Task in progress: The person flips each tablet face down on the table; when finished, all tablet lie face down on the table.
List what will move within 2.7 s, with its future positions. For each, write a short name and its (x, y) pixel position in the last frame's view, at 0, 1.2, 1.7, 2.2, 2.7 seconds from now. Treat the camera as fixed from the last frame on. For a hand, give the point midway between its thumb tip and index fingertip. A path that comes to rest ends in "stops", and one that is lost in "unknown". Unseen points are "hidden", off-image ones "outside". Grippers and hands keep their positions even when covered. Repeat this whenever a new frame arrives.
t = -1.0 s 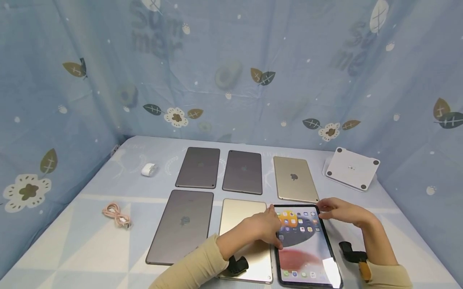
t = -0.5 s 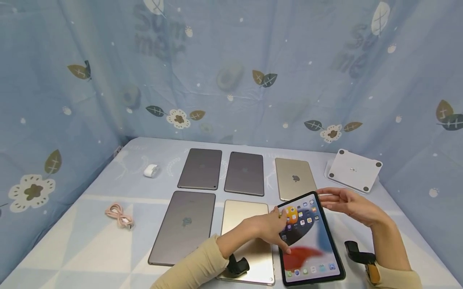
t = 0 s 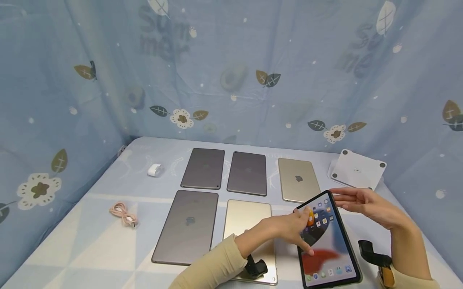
dark gray tablet with black-bezel screen: (326, 239) (311, 238) (305, 242) (315, 246) (320, 248)
left hand: (311, 229) (307, 203) (292, 209) (294, 216) (295, 221)
right hand: (333, 198) (307, 203) (300, 214) (305, 218) (309, 219)

